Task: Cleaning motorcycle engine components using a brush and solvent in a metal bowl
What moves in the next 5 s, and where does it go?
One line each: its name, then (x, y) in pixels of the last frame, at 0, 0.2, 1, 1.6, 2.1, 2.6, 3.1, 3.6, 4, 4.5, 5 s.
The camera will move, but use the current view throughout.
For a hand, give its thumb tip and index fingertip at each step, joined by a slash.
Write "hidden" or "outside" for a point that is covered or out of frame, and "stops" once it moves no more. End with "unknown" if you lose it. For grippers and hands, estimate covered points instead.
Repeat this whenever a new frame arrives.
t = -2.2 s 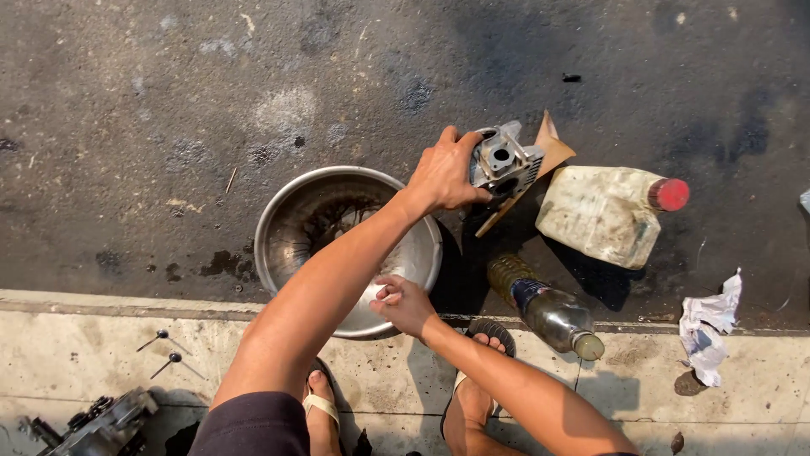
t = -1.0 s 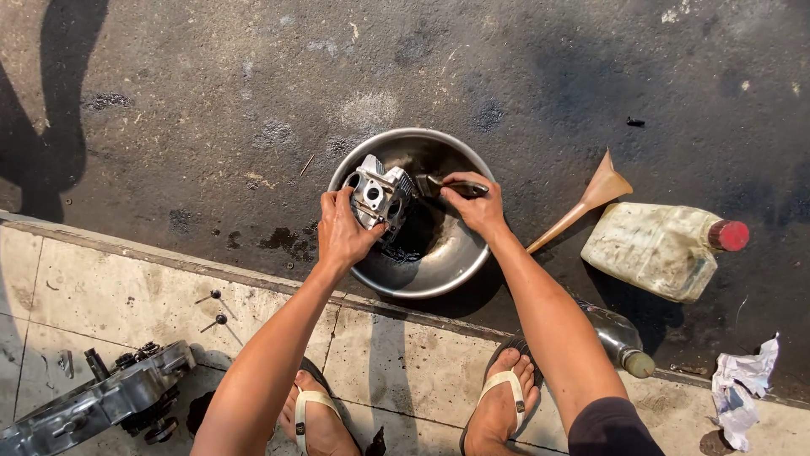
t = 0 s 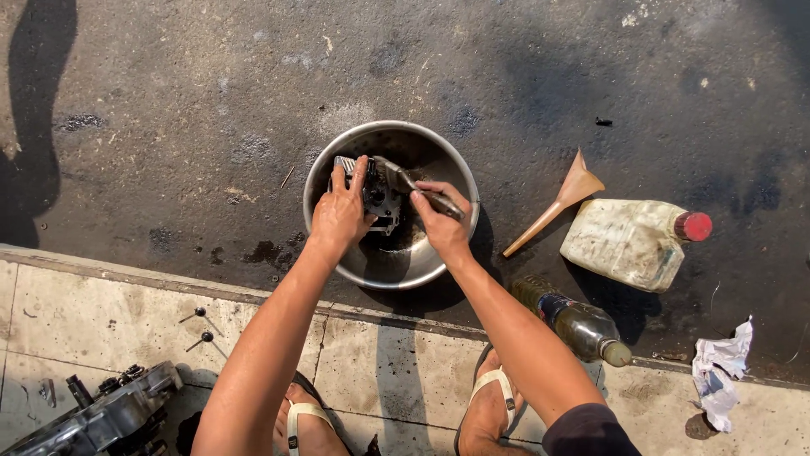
finned metal cylinder head: (375, 194) (370, 195) (372, 202) (374, 201) (372, 204) (374, 200) (372, 186) (374, 209) stops
flat paintbrush with dark handle: (424, 194) (433, 195) (417, 239) (408, 248) (407, 235) (430, 236) (412, 240) (414, 238) (435, 217) (432, 238) (418, 223)
left hand: (370, 218)/(360, 155) (370, 218)/(361, 157) (355, 237)/(365, 164) (354, 242)/(366, 165) (354, 255)/(364, 176) (363, 243)/(367, 164) (353, 232)/(374, 164) (360, 255)/(377, 184) (359, 256)/(362, 180) stops
right hand: (410, 197)/(415, 190) (420, 198)/(425, 191) (410, 240)/(411, 235) (404, 251)/(399, 246) (396, 245)/(393, 239) (422, 245)/(420, 235) (418, 235)/(416, 228) (422, 230)/(419, 224) (424, 227)/(423, 220) (427, 245)/(426, 240) (413, 233)/(410, 227)

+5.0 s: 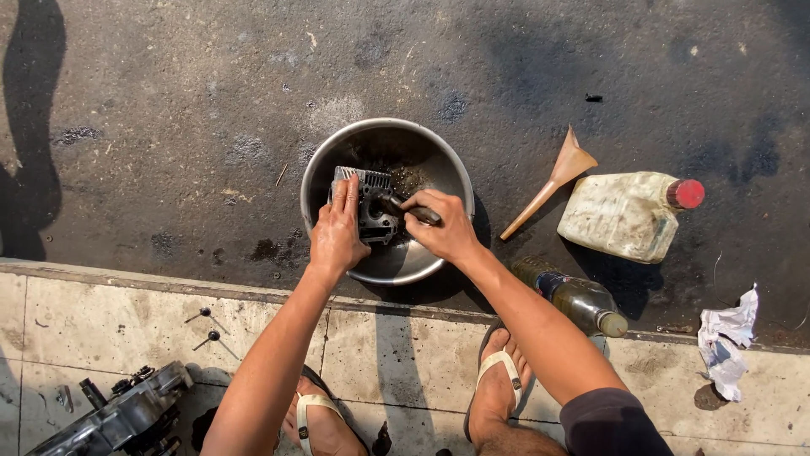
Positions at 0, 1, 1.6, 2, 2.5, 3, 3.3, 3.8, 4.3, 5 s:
finned metal cylinder head: (367, 204) (359, 183) (357, 182) (357, 182) (381, 200) stops
flat paintbrush with dark handle: (410, 210) (397, 266) (407, 238) (431, 227) (417, 261) (424, 188) (414, 187) (410, 206) (424, 235) (437, 200)
left hand: (363, 248)/(349, 176) (344, 205)/(361, 175) (349, 203)/(362, 183) (349, 204)/(361, 180) (379, 195)/(349, 174) (386, 231)/(370, 172) (385, 237)/(372, 181) (381, 231)/(365, 181) (354, 215)/(350, 179) (365, 218)/(362, 166)
right hand: (406, 221)/(403, 214) (395, 259)/(386, 256) (403, 235)/(395, 233) (422, 237)/(412, 231) (417, 258)/(404, 248) (409, 205)/(409, 201) (404, 206)/(403, 201) (401, 219)/(401, 215) (420, 238)/(420, 236) (430, 209)/(429, 203)

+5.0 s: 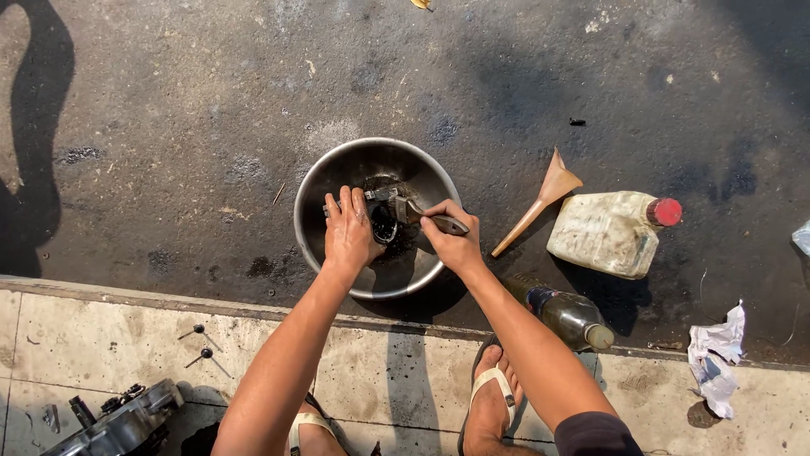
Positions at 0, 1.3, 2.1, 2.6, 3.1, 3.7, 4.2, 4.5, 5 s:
finned metal cylinder head: (378, 217) (361, 211) (368, 214) (368, 205) (374, 203) (371, 203) (348, 197) (351, 205) (354, 214)
flat paintbrush with dark handle: (428, 217) (408, 239) (400, 245) (394, 268) (434, 183) (419, 225) (383, 286) (371, 282) (387, 213)
left hand: (358, 234)/(355, 184) (354, 248)/(351, 195) (355, 241)/(371, 206) (365, 239)/(345, 183) (364, 227)/(357, 179) (367, 231)/(355, 172) (353, 228)/(311, 165) (348, 239)/(325, 168) (345, 246)/(339, 177)
right hand: (421, 225)/(420, 220) (398, 255)/(392, 246) (395, 246)/(393, 238) (400, 266)/(387, 264) (426, 192)/(425, 188) (414, 227)/(411, 225) (384, 274)/(373, 271) (372, 274)/(368, 273) (385, 208)/(378, 207)

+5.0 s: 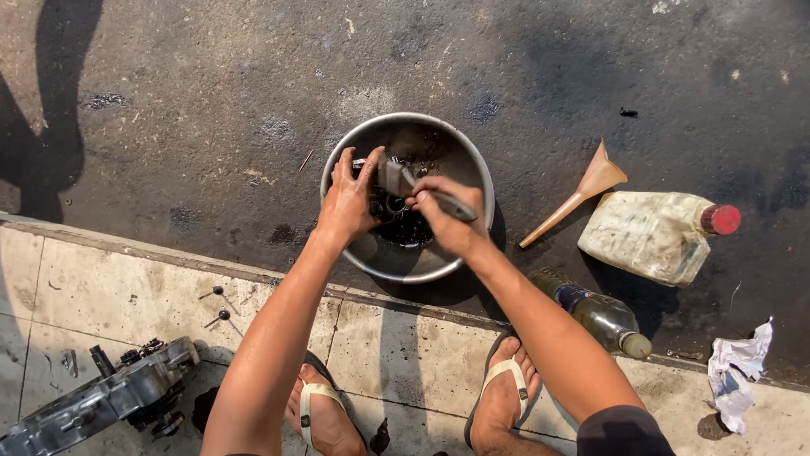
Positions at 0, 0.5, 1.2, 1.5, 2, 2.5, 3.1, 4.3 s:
finned metal cylinder head: (385, 190) (387, 198) (382, 192) (377, 189) (389, 175) (379, 189) (390, 169) (398, 191)
flat paintbrush with dark handle: (425, 193) (430, 187) (453, 189) (446, 194) (417, 236) (422, 234) (388, 251) (449, 202)
left hand: (373, 223)/(374, 150) (362, 218)/(368, 160) (389, 224)/(393, 166) (361, 214)/(397, 174) (380, 190)/(367, 148) (359, 194)/(345, 176) (370, 176)/(361, 142) (401, 228)/(375, 169)
right hand: (424, 187)/(416, 186) (440, 178)/(435, 179) (454, 193)/(449, 192) (445, 193)/(441, 192) (414, 236)/(409, 228) (412, 235)/(408, 228) (400, 258)/(392, 254) (448, 208)/(444, 204)

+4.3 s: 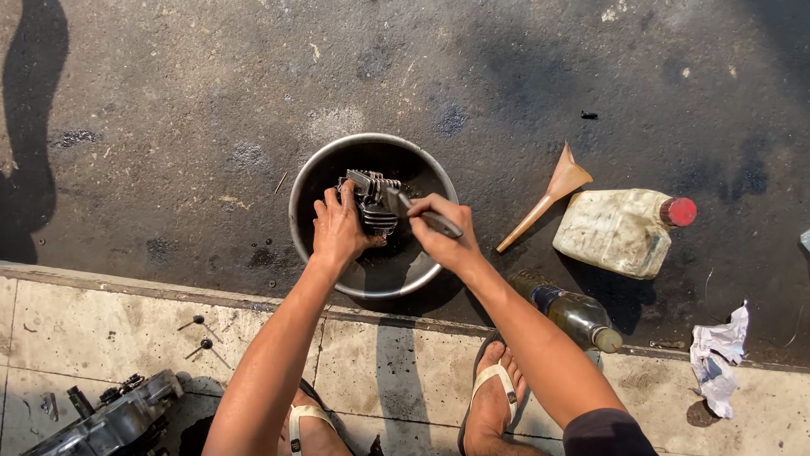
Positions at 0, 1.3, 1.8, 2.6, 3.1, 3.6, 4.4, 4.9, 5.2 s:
finned metal cylinder head: (372, 205) (385, 234) (352, 212) (359, 215) (381, 201) (386, 309) (382, 270) (379, 286) (379, 284)
flat paintbrush with dark handle: (420, 213) (406, 184) (422, 214) (433, 244) stops
clear plastic solvent bottle with dark label: (567, 313) (567, 313) (567, 313) (558, 311) (584, 326) outside outside outside outside
left hand: (378, 241)/(348, 185) (373, 272)/(364, 206) (334, 254)/(328, 195) (362, 240)/(322, 196) (355, 203)/(358, 196) (322, 310)/(365, 286) (326, 272)/(387, 256) (326, 293)/(385, 271) (316, 295)/(370, 270)
right hand: (418, 219)/(414, 215) (403, 190)/(398, 185) (420, 220)/(417, 213) (522, 314)/(562, 295) (578, 310)/(587, 242) (637, 388)/(620, 293) (664, 366)/(647, 310) (647, 402)/(628, 330) (649, 430)/(627, 362)

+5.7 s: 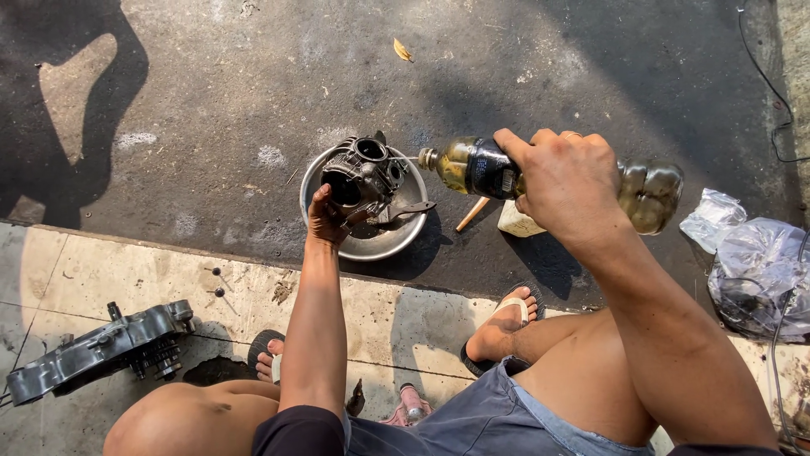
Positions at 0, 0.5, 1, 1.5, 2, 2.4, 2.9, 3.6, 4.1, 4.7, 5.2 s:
finned metal cylinder head: (362, 177) (368, 182) (373, 182) (382, 184) (377, 184) (373, 184) (380, 177) (373, 178) (350, 157) (367, 174) (383, 179)
clear plastic solvent bottle with dark label: (552, 177) (554, 184) (560, 175) (559, 179) (561, 183) (554, 189) (553, 183) (531, 186) (523, 188) (535, 197) (545, 203)
left hand: (327, 188)/(339, 178) (350, 194)/(335, 152) (371, 201)/(346, 147) (380, 197)/(354, 151) (346, 185)/(348, 169) (336, 181)/(354, 172) (377, 185)/(352, 173) (378, 170)/(347, 191) (381, 173)/(321, 166) (367, 186)/(336, 163) (363, 184)/(359, 172)
right hand: (530, 201)/(506, 136) (529, 203)/(504, 139) (532, 196)/(512, 126) (531, 202)/(499, 133) (537, 203)/(506, 141) (532, 205)/(502, 144) (529, 200)/(510, 140) (509, 202)/(495, 140) (497, 203)/(483, 147) (505, 200)/(480, 153) (517, 195)/(485, 162)

